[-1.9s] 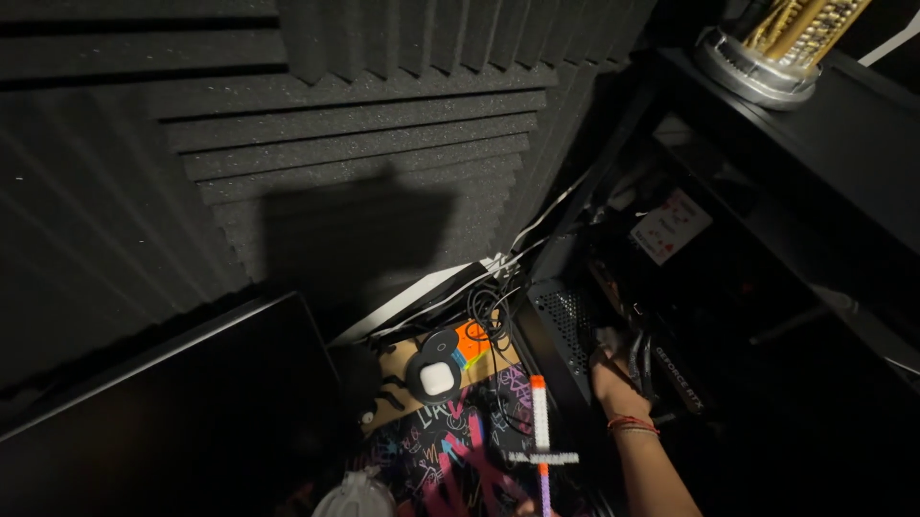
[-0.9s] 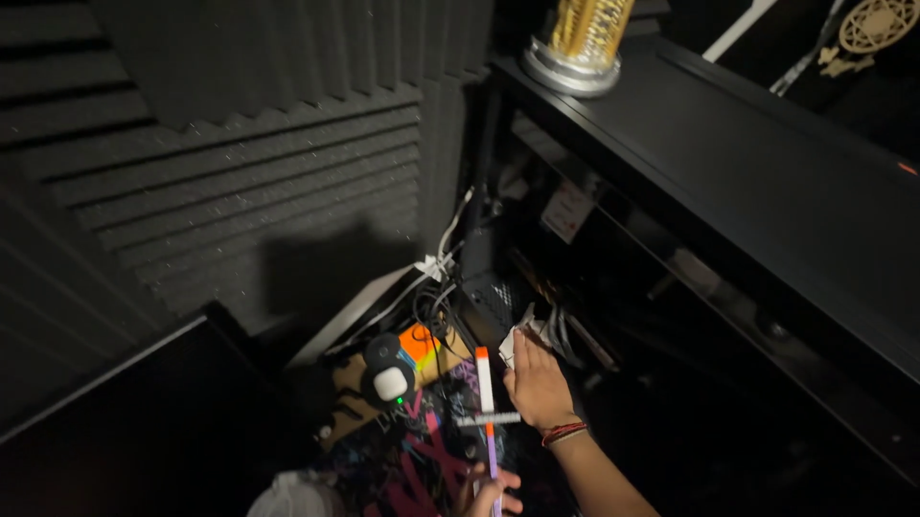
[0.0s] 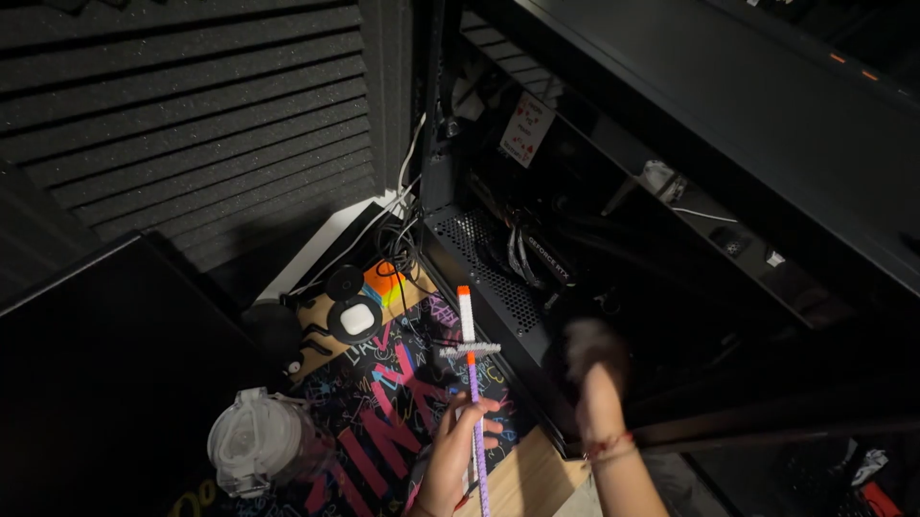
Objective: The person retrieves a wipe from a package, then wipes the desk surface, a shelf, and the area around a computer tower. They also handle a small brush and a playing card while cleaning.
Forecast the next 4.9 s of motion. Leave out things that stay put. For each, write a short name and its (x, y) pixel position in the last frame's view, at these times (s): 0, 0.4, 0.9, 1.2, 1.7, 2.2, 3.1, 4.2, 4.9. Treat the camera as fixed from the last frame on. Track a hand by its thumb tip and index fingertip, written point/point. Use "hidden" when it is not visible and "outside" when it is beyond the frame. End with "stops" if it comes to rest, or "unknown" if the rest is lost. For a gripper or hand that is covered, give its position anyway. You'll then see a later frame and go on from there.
purple toy katana with white and orange handle: (474, 388) (467, 390) (447, 394) (434, 389) (428, 419) (423, 419) (432, 401) stops
crumpled white wipe: (589, 345) (588, 309) (487, 425) (473, 420) stops
large white wipe: hidden hidden hidden hidden outside outside outside outside (430, 246)
four of clubs playing card: hidden hidden hidden hidden (387, 494) (383, 464) stops
left hand: (480, 404)/(494, 406) (472, 404)/(487, 400) (463, 393)/(461, 392) (463, 417)/(453, 412) (389, 499)/(345, 502) outside outside (560, 503)/(565, 489) (451, 238)/(444, 224)
right hand: (593, 341)/(590, 345) (542, 329)/(551, 343) (504, 416)/(509, 378) (479, 482)/(467, 440) (483, 492)/(467, 465) outside outside (572, 456)/(532, 438) (515, 268)/(539, 229)

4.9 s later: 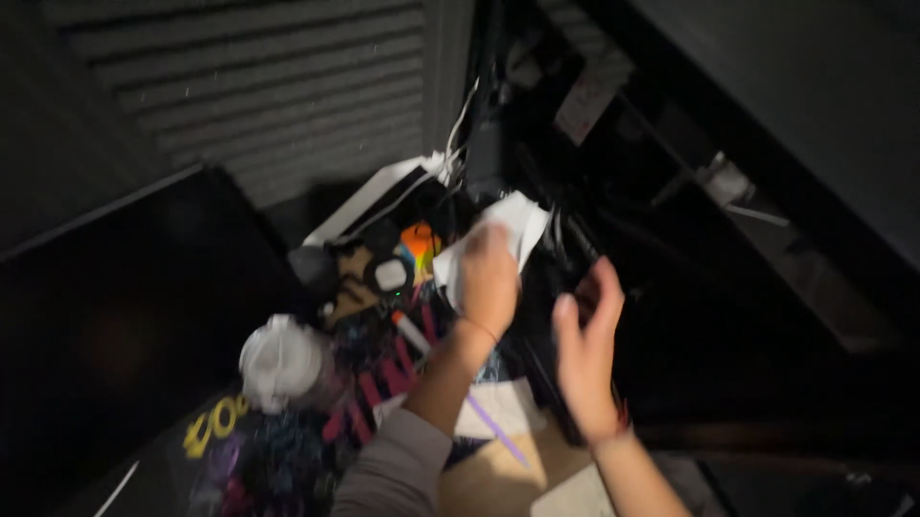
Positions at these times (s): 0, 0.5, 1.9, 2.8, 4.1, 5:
large white wipe: (497, 241) (528, 270) (600, 353) (572, 328) (571, 201) (579, 225)
four of hearts playing card: (586, 103) (586, 103) (586, 103) (586, 103) (620, 117) (574, 325)
left hand: (509, 247)/(505, 231) (528, 259)/(546, 254) (621, 376)/(632, 333) (524, 291)/(541, 286) (620, 186)/(616, 175) (630, 244)/(634, 236)
right hand: (565, 300)/(604, 262) (526, 377)/(527, 357) (523, 439)/(515, 426) (549, 434)/(540, 426) (600, 131)/(596, 137) (550, 382)/(570, 338)

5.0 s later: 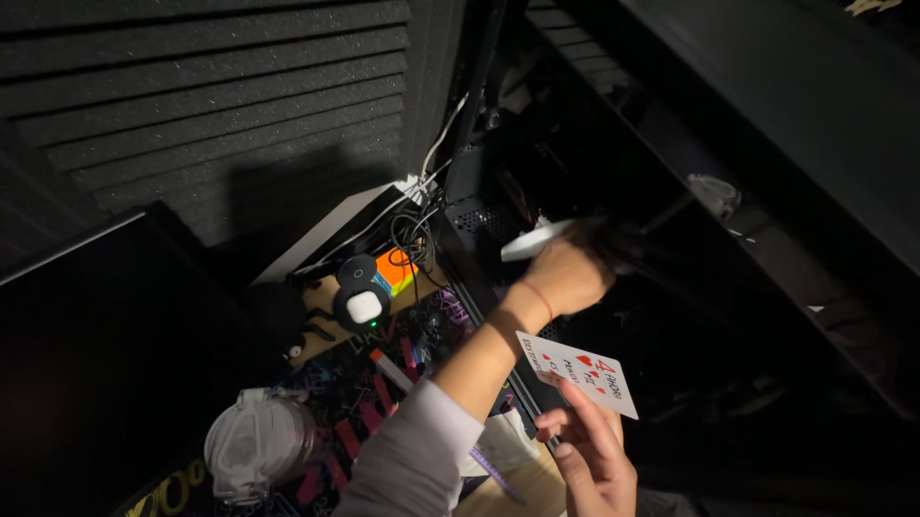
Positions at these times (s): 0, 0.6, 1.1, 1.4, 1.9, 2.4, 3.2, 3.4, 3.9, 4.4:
large white wipe: (538, 240) (548, 152) (562, 218) (483, 278) (581, 156) (607, 168) (550, 121) (534, 116) (648, 206) (722, 249)
four of hearts playing card: (578, 375) (605, 361) (604, 148) (574, 139) hidden hidden hidden hidden (580, 147) (580, 147)
left hand: (609, 270)/(611, 261) (544, 178)/(549, 151) (570, 226)/(575, 229) (449, 250)/(475, 244) (546, 122)/(566, 107) (565, 99)/(606, 94) (499, 98)/(550, 80) (502, 94)/(546, 64) (607, 154)/(637, 166) (664, 158)/(756, 174)
right hand: (560, 441)/(571, 385) (581, 425)/(596, 374) (584, 187)/(593, 171) (561, 165)/(567, 168) (548, 268)/(561, 250) (558, 407)/(557, 378) (553, 429)/(545, 404) (554, 430)/(545, 406) (549, 425)/(543, 407) (544, 427)/(555, 385)

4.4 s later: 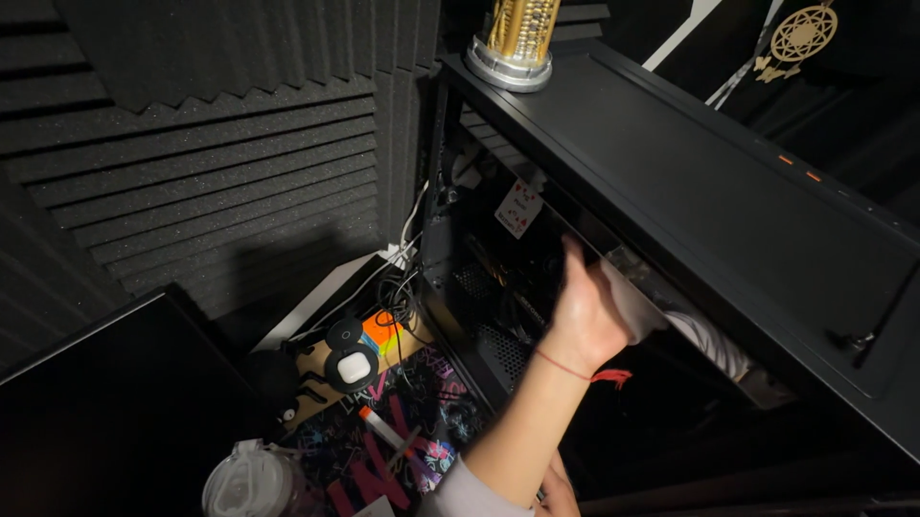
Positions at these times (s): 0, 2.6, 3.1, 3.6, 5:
large white wipe: (630, 299) hidden outside outside (838, 234)
left hand: (574, 224)/(647, 235) outside (813, 321)/(844, 303) (733, 251)/(745, 213) (736, 221)/(767, 188)

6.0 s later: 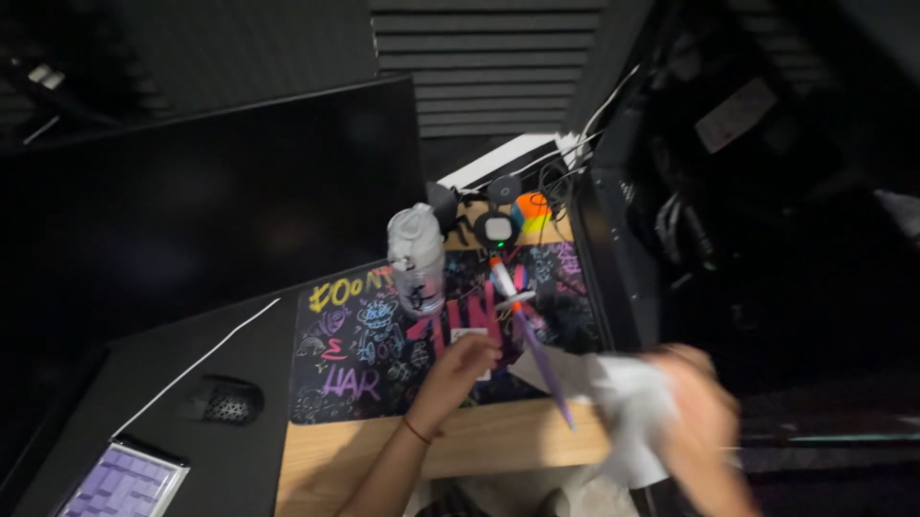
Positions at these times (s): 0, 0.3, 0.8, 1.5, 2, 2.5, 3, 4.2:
crumpled white wipe: (553, 371) (568, 363) (579, 348) outside (893, 84) outside outside (868, 112)
large white wipe: (630, 414) (474, 375) (463, 330) stops
left hand: (498, 352)/(504, 344) (472, 372)/(465, 341) (590, 354)/(604, 316) outside (893, 97)/(907, 107) outside outside (875, 99)/(882, 101)
right hand: (661, 393)/(639, 369) (539, 340)/(520, 340) (587, 358)/(578, 341) outside outside outside outside outside

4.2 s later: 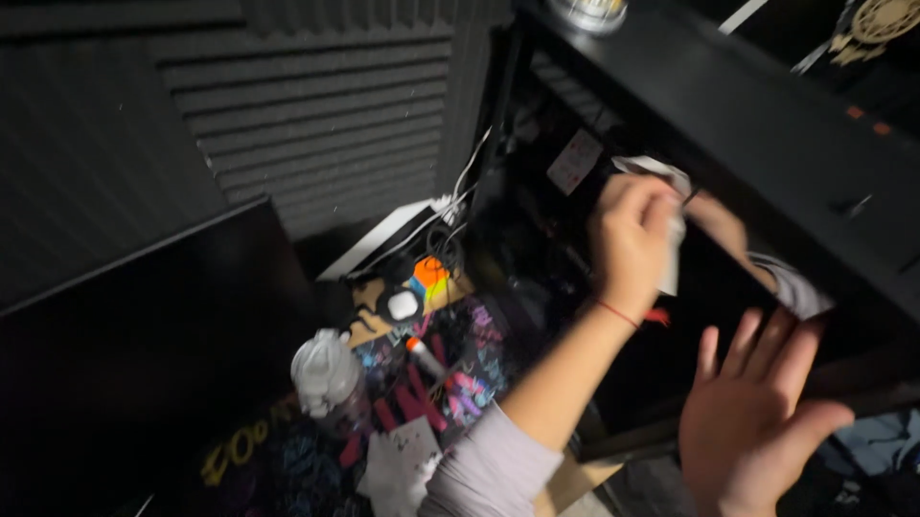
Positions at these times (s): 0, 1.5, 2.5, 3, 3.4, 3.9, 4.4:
purple toy katana with white and orange handle: (459, 391) (525, 307) (535, 304) (524, 286) stops
four of clubs playing card: (417, 448) (417, 448) (436, 417) (465, 261) (499, 226) (507, 224) (507, 228)
left hand: (666, 198)/(671, 199) (400, 471)/(391, 451) (425, 398)/(426, 389) (450, 262)/(443, 246) (510, 244)/(484, 208) (513, 236)/(489, 199) (486, 254)/(491, 206)
right hand: (839, 413)/(810, 322) (553, 363)/(556, 360) (445, 417)/(444, 413) (519, 335)/(539, 301) (550, 335)/(550, 302) (548, 331)/(552, 299) (535, 333)/(554, 302)

